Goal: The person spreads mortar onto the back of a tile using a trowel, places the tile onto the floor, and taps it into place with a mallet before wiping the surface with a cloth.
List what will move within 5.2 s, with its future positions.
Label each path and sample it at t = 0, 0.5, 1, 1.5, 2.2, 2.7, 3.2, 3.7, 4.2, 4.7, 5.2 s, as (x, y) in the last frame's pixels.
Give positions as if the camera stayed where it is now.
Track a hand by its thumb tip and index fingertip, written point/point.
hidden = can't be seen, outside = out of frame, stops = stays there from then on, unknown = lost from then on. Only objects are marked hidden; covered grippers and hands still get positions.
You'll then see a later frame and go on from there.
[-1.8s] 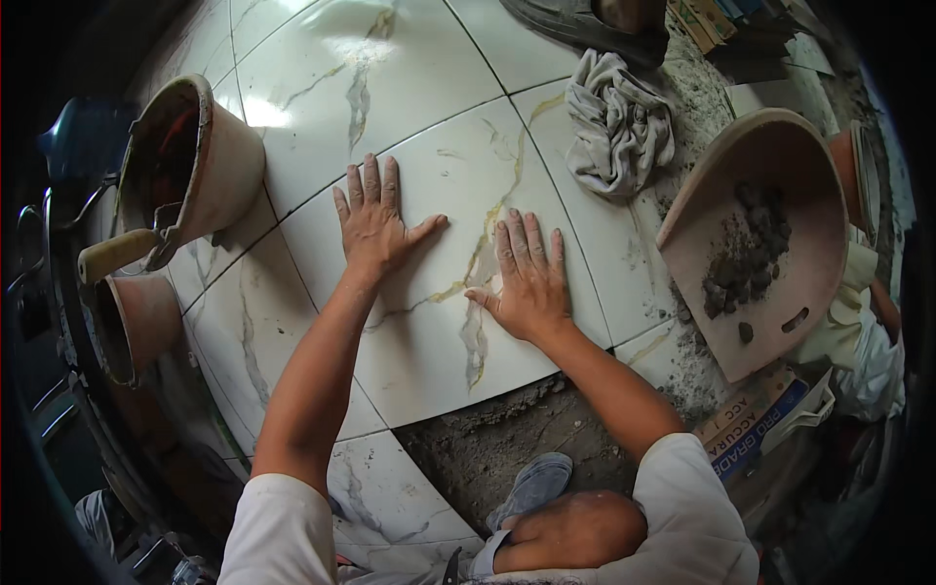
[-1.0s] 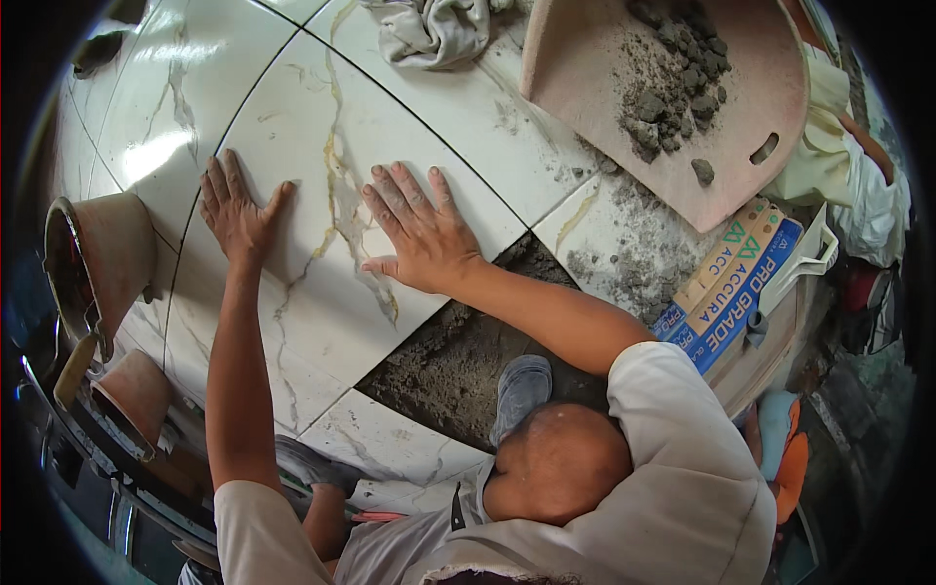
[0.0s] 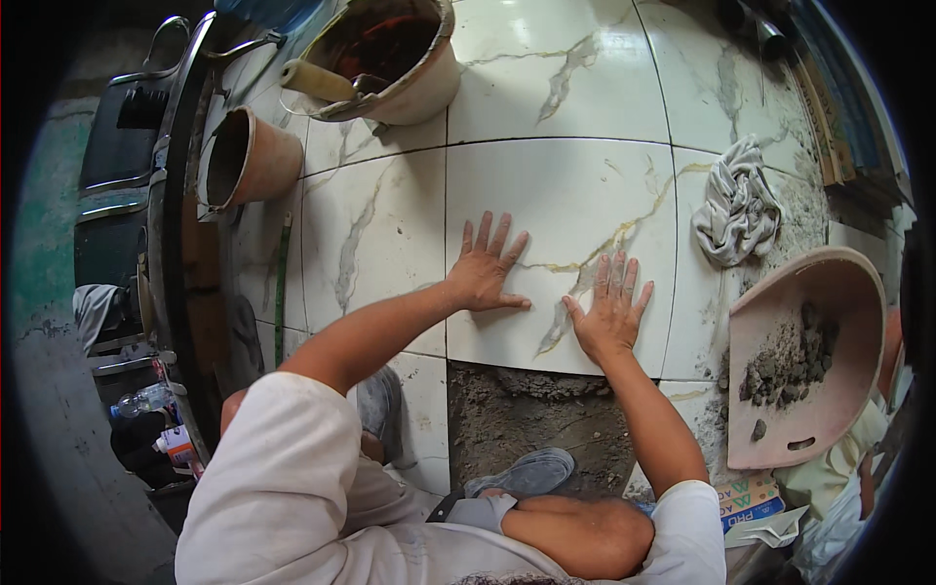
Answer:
rubber mallet with orange head and green handle: hidden (319, 80) (337, 116) (449, 261) (604, 373) (589, 385) (575, 378) (554, 377) (584, 376) (598, 363) (650, 240)
left hand: (525, 302)/(519, 228) (412, 158)/(403, 142) (365, 172)/(363, 161) (370, 401)/(386, 374) (605, 249)/(616, 183) (612, 230)/(622, 161) (647, 214)/(645, 137) (645, 213)/(649, 140) unknown
right hand: (569, 300)/(608, 256) (588, 299)/(621, 260) (544, 281)/(590, 266) (417, 305)/(434, 306) (587, 409)/(599, 412) (578, 418)/(595, 410) (565, 424)/(580, 428) (554, 423)/(570, 429) (565, 422)/(565, 427) (582, 404)/(592, 406) (636, 287)/(649, 299)

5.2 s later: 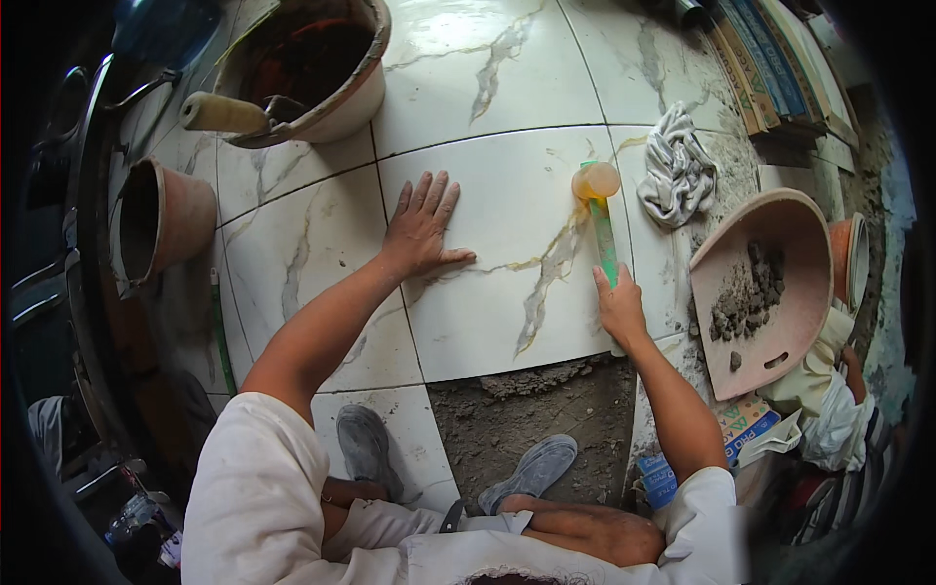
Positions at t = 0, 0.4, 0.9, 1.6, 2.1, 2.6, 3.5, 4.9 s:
rubber mallet with orange head and green handle: (601, 219) (642, 185) (573, 275) (459, 206) (610, 301) (467, 281) (486, 355) (542, 226)
left hand: (473, 257)/(453, 185) (447, 261)/(432, 188) (419, 264)/(409, 188) (415, 265)/(406, 186) (457, 214)/(444, 158) (465, 187)/(442, 135) (471, 187)/(444, 129) (475, 188)/(447, 130)
right hand: (598, 267)/(610, 275) (592, 271)/(595, 283) (484, 354)/(499, 345) (442, 288)/(466, 293) (501, 333)/(491, 330) (442, 341)/(451, 349) (493, 406)/(514, 405) (536, 299)/(562, 308)

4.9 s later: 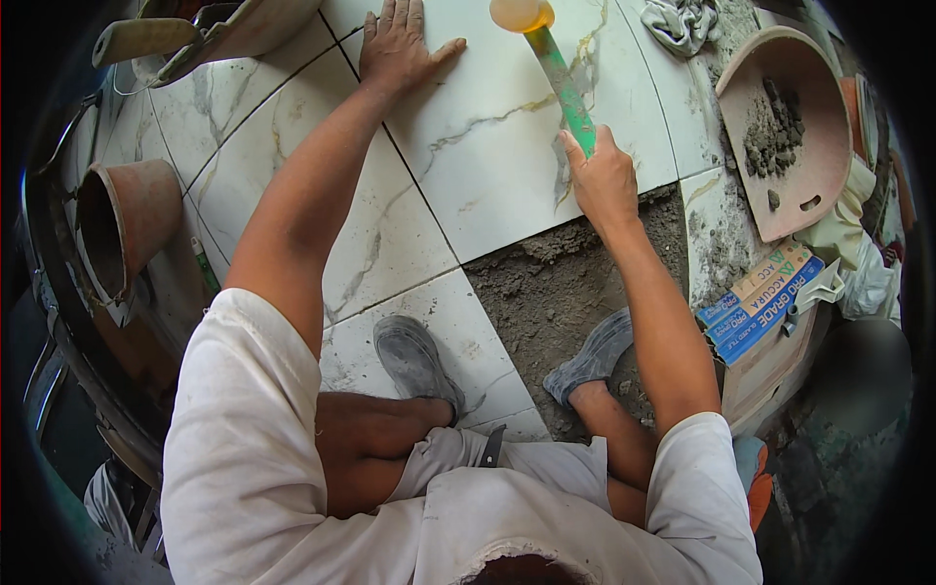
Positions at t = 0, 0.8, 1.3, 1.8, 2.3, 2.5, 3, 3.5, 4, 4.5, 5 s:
rubber mallet with orange head and green handle: (550, 58) (683, 84) (685, 167) (597, 181) (617, 221) (614, 237) (586, 220) (711, 158) (653, 146) (715, 136) (642, 79)
left hand: (459, 41)/outside (462, 44)/outside (582, 13)/outside (572, 12)/outside (639, 148)/(664, 111) (647, 145)/(672, 118) (646, 138)/(671, 118) (632, 126)/(619, 62) (534, 48)/outside (448, 38)/outside (465, 45)/outside
right hand: (566, 137)/(595, 145) (619, 152)/(602, 160) (607, 186)/(581, 194) (609, 219)/(629, 220) (631, 276)/(651, 266) (631, 288)/(652, 278) (608, 282)/(628, 275) (671, 206)/(681, 209) (649, 216)/(657, 219) (672, 205)/(685, 198) (620, 170)/(630, 168)

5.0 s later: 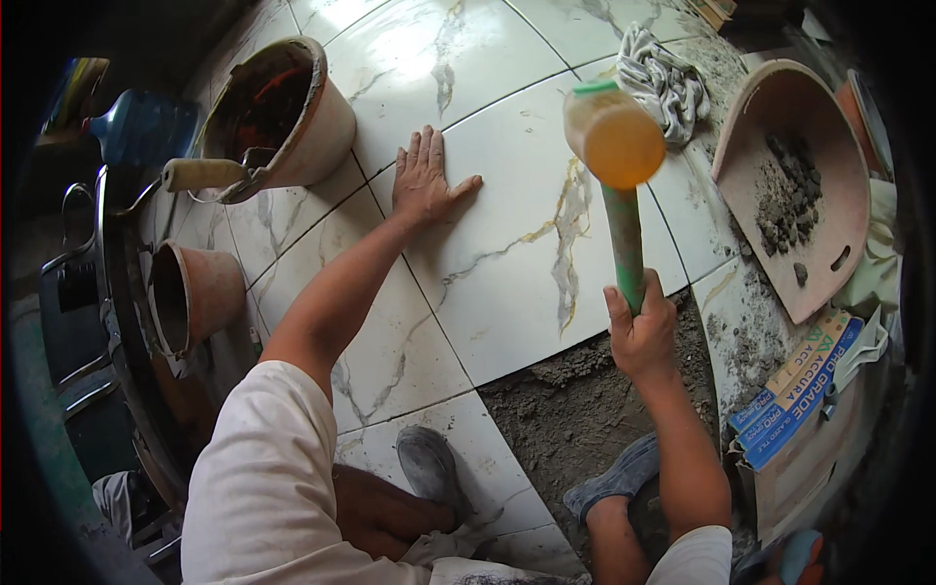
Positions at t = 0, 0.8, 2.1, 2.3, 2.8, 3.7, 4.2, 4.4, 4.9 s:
rubber mallet with orange head and green handle: (620, 190) (515, 233) (528, 233) (548, 235) (575, 360) (519, 180) (553, 172) (510, 225) (583, 163)
left hand: (476, 179)/(431, 130) (449, 186)/(401, 150) (476, 378)/(458, 332) (473, 367)/(458, 331) (475, 366)/(453, 320) (440, 270)/(400, 198) (436, 259)/(393, 188) (442, 207)/(403, 165) (489, 177)/(455, 134)
right hand: (605, 291)/(622, 285) (524, 308)/(540, 316) (523, 343)/(548, 344) (518, 366)/(543, 363) (564, 407)/(586, 403) (511, 305)/(539, 309) (520, 289)/(541, 302) (500, 305)/(525, 312) (531, 249)/(537, 271)

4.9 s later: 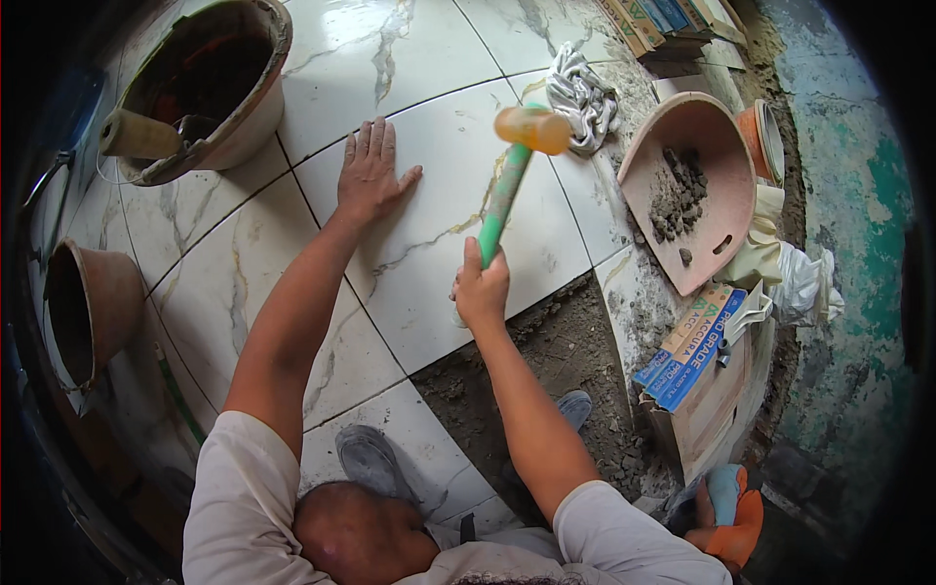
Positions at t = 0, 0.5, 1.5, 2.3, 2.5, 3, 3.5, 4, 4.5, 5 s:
rubber mallet with orange head and green handle: (516, 164) (483, 174) (495, 218) (542, 248) (524, 224) (667, 213) (547, 242) (599, 224) (628, 258) (635, 278)
left hand: (414, 170)/(385, 125) (415, 170)/(382, 123) (428, 173)/(415, 108) (444, 184)/(419, 104) (444, 185)/(421, 105) (442, 183)/(423, 101) (436, 179)/(417, 98) (445, 187)/(415, 111) (345, 214)/(299, 168) (375, 201)/(324, 153)
right hand: (465, 240)/(465, 260) (452, 232)/(444, 252) (511, 302)/(528, 306) (539, 311)/(549, 308) (533, 300)/(538, 306) (631, 287)/(621, 288) (570, 313)/(580, 309) (599, 288)/(609, 285) (633, 306)/(651, 303) (566, 137)/(604, 107)

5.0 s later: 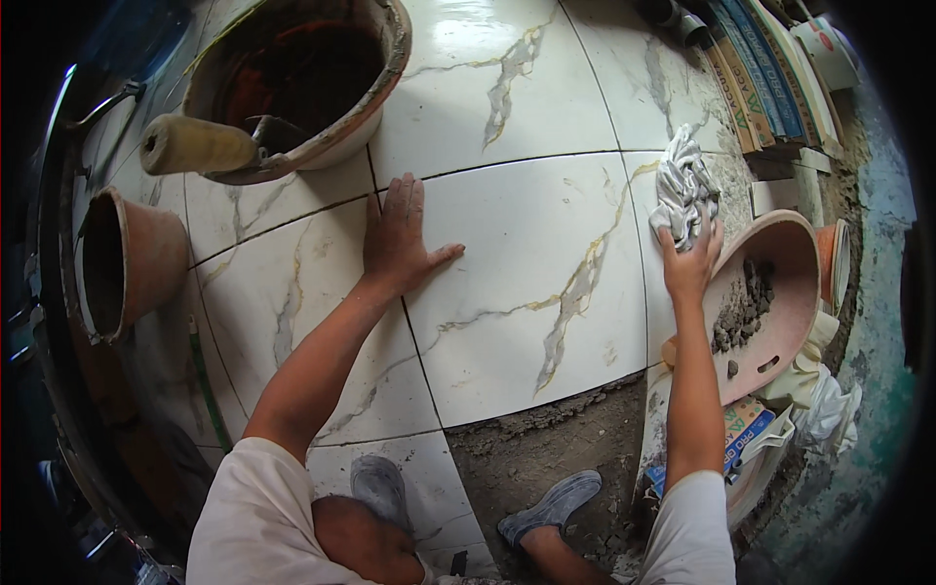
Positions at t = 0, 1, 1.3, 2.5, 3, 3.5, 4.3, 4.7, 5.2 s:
crumpled white-grey cloth: (684, 190) (637, 336) (671, 492) (437, 246) (484, 502) (535, 298) (386, 408) stops
left hand: (457, 248)/(416, 182) (434, 226)/(396, 173) (472, 293)/(478, 233) (432, 399)/(423, 373) (404, 336)/(409, 314) (420, 317)/(416, 263) (438, 240)/(414, 179) (433, 240)/(409, 178) (440, 255)/(421, 199)
right hand: (663, 232)/(707, 211) (620, 374)/(632, 357) (690, 486)/(698, 459) (427, 282)/(409, 258) (491, 510)/(488, 494) (498, 323)/(514, 288) (567, 273)/(620, 257) (535, 262)/(591, 239) (537, 281)/(585, 260)

